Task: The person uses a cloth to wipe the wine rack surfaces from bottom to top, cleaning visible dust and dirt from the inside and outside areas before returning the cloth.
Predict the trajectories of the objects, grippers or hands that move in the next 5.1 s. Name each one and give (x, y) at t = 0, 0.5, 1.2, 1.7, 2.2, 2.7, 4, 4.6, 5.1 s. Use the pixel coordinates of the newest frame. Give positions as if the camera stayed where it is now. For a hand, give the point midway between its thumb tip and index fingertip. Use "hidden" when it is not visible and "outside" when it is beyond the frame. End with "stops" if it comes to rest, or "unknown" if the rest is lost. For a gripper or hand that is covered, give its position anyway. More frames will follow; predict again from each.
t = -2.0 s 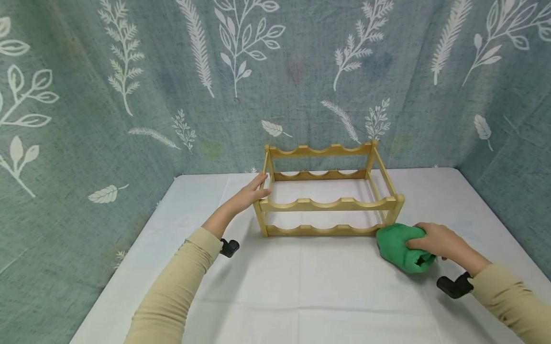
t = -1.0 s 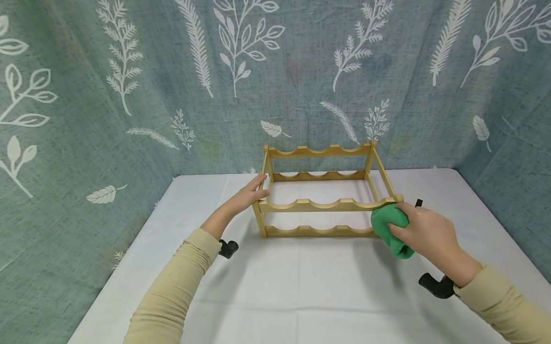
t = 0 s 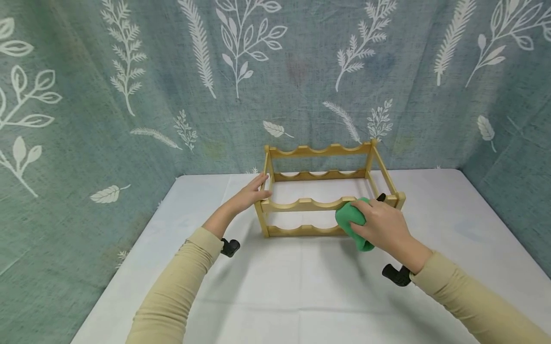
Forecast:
green cloth: (354, 224) (353, 222) (397, 243) (345, 225) (282, 224) (300, 218) (268, 227) (266, 232) (347, 221)
right hand: (342, 214) (338, 208) (383, 225) (340, 208) (279, 210) (300, 206) (267, 213) (266, 218) (346, 205)

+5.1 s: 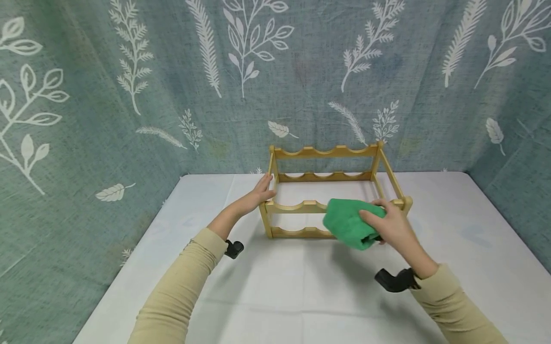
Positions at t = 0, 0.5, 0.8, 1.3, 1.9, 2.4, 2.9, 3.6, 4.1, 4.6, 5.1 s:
green cloth: (353, 223) (415, 222) (452, 215) (476, 221) (423, 193) (349, 190) (319, 219) (321, 224) (319, 223) (308, 217) (299, 208)
wooden wine rack: (333, 192) (333, 193) (334, 199) (341, 215) (344, 223) stops
left hand: (265, 181) (264, 183) (264, 189) (264, 204) (266, 199) (269, 207) stops
right hand: (352, 206) (418, 208) (455, 201) (483, 203) (422, 173) (340, 176) (311, 205) (312, 213) (311, 222) (299, 208) (290, 195)

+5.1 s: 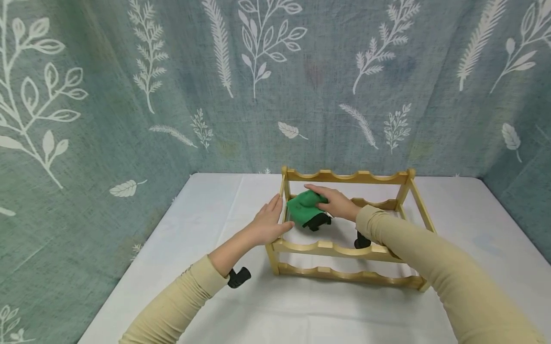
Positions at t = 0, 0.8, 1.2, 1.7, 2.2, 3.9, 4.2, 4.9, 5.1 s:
green cloth: (307, 209) (300, 204) (304, 204) (335, 211) (380, 213) (372, 214) (378, 214) (303, 178) (295, 177)
right hand: (299, 196) (292, 203) (299, 203) (328, 207) (370, 206) (363, 207) (367, 207) (300, 181) (293, 178)

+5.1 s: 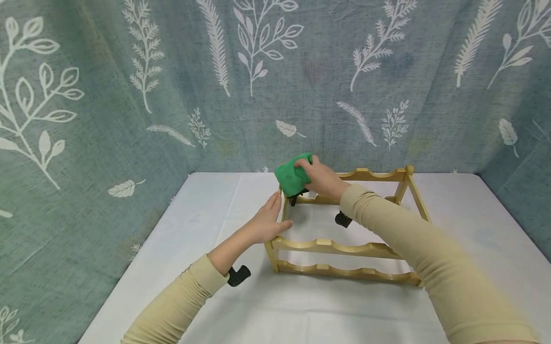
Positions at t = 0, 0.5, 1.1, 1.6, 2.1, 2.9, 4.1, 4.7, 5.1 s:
green cloth: (293, 176) (327, 176) (381, 176) (323, 178) (305, 179) (383, 173) (414, 185) (414, 206) (403, 227)
right hand: (290, 177) (324, 177) (379, 174) (321, 181) (303, 180) (381, 170) (411, 183) (406, 204) (394, 223)

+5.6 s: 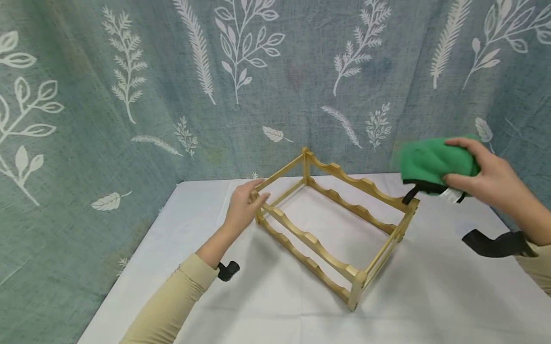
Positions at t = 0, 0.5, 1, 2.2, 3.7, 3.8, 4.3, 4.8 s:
green cloth: (437, 166) (449, 181) (462, 187) (461, 187) (332, 279) (345, 279) (393, 284) (313, 293)
wooden wine rack: (332, 224) (332, 223) (336, 223) (340, 215) (342, 211) stops
left hand: (261, 190) (358, 280) (341, 282) (295, 256) (297, 217) stops
right hand: (427, 160) (446, 170) (459, 176) (457, 178) (331, 278) (343, 279) (391, 285) (317, 289)

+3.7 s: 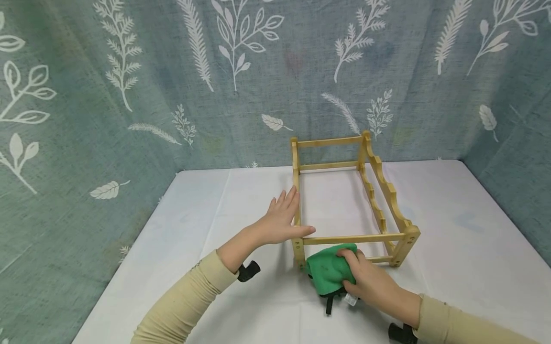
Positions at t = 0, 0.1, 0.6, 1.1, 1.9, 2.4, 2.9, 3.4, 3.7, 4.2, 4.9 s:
green cloth: (331, 269) (343, 269) (391, 274) (311, 282) (407, 274) (432, 244) (416, 268) (432, 242) (414, 259) (361, 247) (351, 247)
right hand: (329, 267) (341, 268) (389, 274) (315, 278) (404, 275) (426, 242) (415, 268) (425, 244) (414, 256) (360, 244) (350, 242)

